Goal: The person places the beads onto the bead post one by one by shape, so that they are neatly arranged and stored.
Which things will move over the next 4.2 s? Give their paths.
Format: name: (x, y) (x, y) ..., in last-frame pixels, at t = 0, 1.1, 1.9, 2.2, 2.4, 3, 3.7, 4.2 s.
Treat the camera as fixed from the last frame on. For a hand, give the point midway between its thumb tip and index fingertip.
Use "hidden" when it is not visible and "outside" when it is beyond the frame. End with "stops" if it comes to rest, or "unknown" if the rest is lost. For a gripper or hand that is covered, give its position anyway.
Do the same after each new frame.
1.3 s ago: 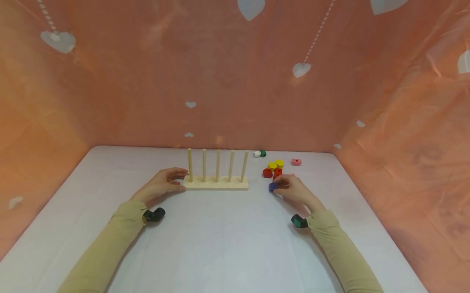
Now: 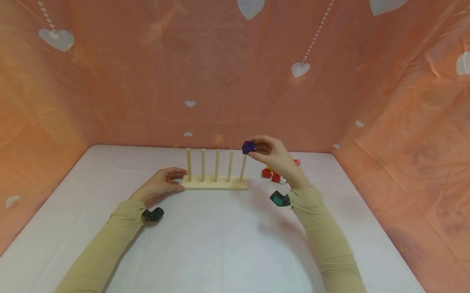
purple cube bead: (248, 147) (189, 144) (188, 153) (189, 158) (189, 163) (190, 178) stops
right hand: (245, 149) (185, 143) (186, 152) (188, 156) (189, 160) (190, 175) (198, 178) (217, 178)

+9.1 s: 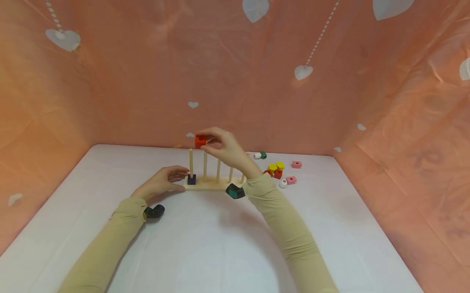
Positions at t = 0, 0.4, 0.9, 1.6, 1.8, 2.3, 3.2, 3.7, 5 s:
red-orange cube bead: (201, 142) (193, 146) (191, 150) (191, 155) (191, 160) (191, 171) (191, 174) stops
right hand: (196, 142) (188, 145) (186, 149) (189, 154) (190, 158) (189, 168) (192, 172) (203, 174) (275, 166)

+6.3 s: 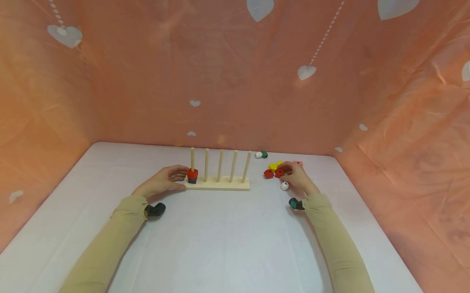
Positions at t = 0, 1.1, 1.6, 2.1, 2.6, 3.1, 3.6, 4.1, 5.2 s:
red-orange cube bead: (280, 173) (260, 141) (222, 133) (196, 141) (191, 144) (191, 149) (191, 152) (191, 164) (191, 167)
right hand: (276, 173) (257, 141) (219, 133) (192, 141) (187, 144) (187, 148) (189, 150) (191, 160) (191, 164)

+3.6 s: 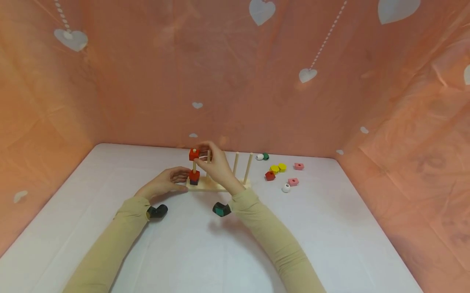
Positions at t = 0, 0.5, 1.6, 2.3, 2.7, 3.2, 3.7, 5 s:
red-orange cube bead: (194, 155) (194, 166) stops
right hand: (192, 153) (194, 162) (194, 167) (203, 172) (214, 178) (256, 178) (285, 181) (280, 187)

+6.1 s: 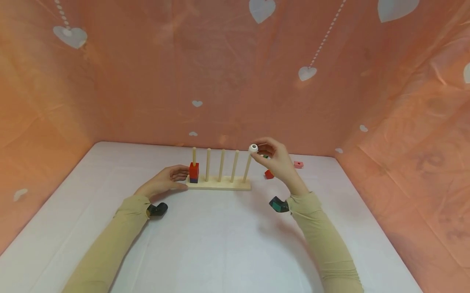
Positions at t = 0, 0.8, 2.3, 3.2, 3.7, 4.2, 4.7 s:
white round bead: (253, 149) (214, 143) (208, 153) (209, 164) (207, 177) stops
right hand: (249, 150) (209, 143) (204, 153) (205, 163) (204, 174) (206, 176) (217, 178)

